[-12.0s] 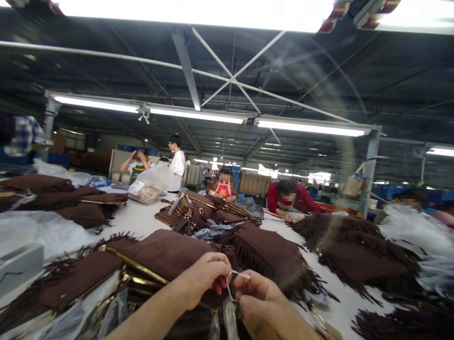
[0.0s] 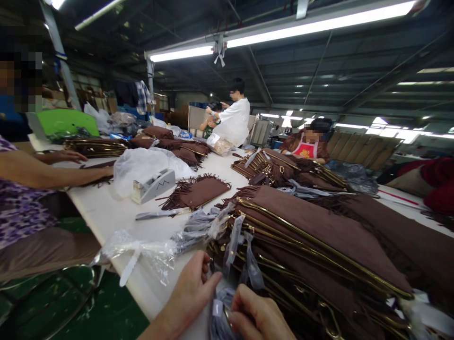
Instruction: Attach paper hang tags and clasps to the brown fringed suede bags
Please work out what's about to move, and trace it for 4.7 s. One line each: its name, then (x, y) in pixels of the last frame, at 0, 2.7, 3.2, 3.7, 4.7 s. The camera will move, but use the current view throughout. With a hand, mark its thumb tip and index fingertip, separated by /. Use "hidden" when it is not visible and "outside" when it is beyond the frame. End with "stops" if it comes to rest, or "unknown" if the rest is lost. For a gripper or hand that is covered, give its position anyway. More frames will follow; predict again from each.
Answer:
brown fringed suede bag with gold zipper: (319, 231) (325, 223) (321, 210) (327, 215) (306, 217)
left hand: (215, 278)/(212, 268) (326, 237)/(323, 233) (338, 199)/(330, 200) (348, 192)/(336, 195) (350, 237)/(340, 239)

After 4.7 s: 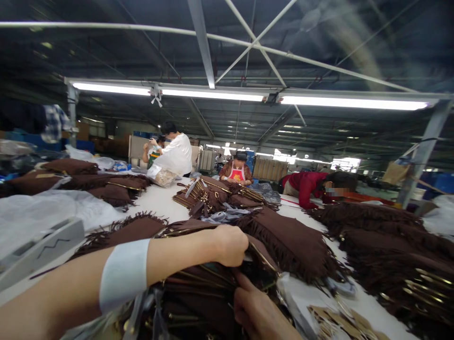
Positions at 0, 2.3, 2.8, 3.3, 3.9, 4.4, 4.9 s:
brown fringed suede bag with gold zipper: (220, 247) (215, 235) (212, 234) (216, 234) (211, 230) (212, 233) (209, 231)
gold metal clasp: hidden hidden hidden hidden (247, 256) (254, 273) (251, 267)
left hand: (241, 261)/(237, 265) (255, 258)/(248, 260) unknown
right hand: (246, 320)/(236, 324) (263, 266)/(255, 269) (257, 260)/(249, 261) (254, 259)/(251, 261) (253, 281)/(249, 264) (262, 274)/(261, 260) (260, 259)/(263, 257)

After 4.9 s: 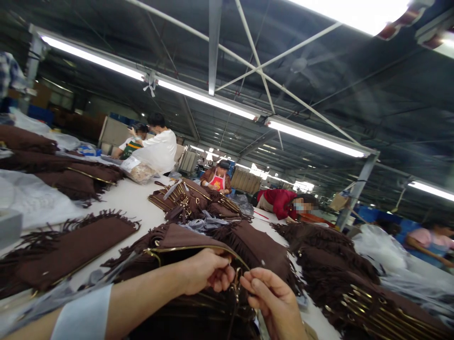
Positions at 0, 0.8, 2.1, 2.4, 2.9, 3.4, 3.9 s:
brown fringed suede bag with gold zipper: (197, 244) (193, 246) (203, 267) (201, 255) (208, 265) (198, 269) (202, 271)
coiled strap wrapped in gray plastic: hidden hidden hidden (212, 306) (183, 270) hidden hidden
gold metal clasp: (237, 286) (238, 287) (218, 323) hidden hidden hidden hidden
left hand: (240, 264)/(233, 270) (236, 285)/(238, 272) (179, 246)/(179, 248) (192, 238)/(188, 245) (181, 253)/(172, 263) (110, 286)/(134, 280) (115, 308)/(135, 290)
right hand: (250, 280)/(249, 276) (242, 276)/(236, 285) unknown

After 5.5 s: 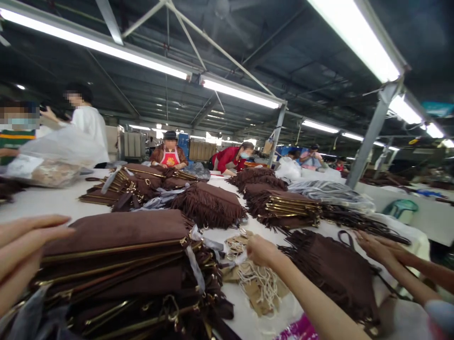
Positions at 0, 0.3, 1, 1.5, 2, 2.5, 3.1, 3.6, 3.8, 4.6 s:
brown paper hang tag with white string: hidden (232, 270) (257, 218) (234, 245) (224, 248) (222, 251) (215, 234) (204, 243) (204, 240) (202, 236)
right hand: (250, 255)/(250, 259) (241, 275)/(235, 281) (254, 221)/(256, 224) (261, 230)/(246, 231) (219, 234)/(219, 240) (220, 225)/(220, 238) (218, 230)/(217, 238) (210, 248)/(212, 254) (212, 242)/(214, 251) (211, 235)/(208, 240)

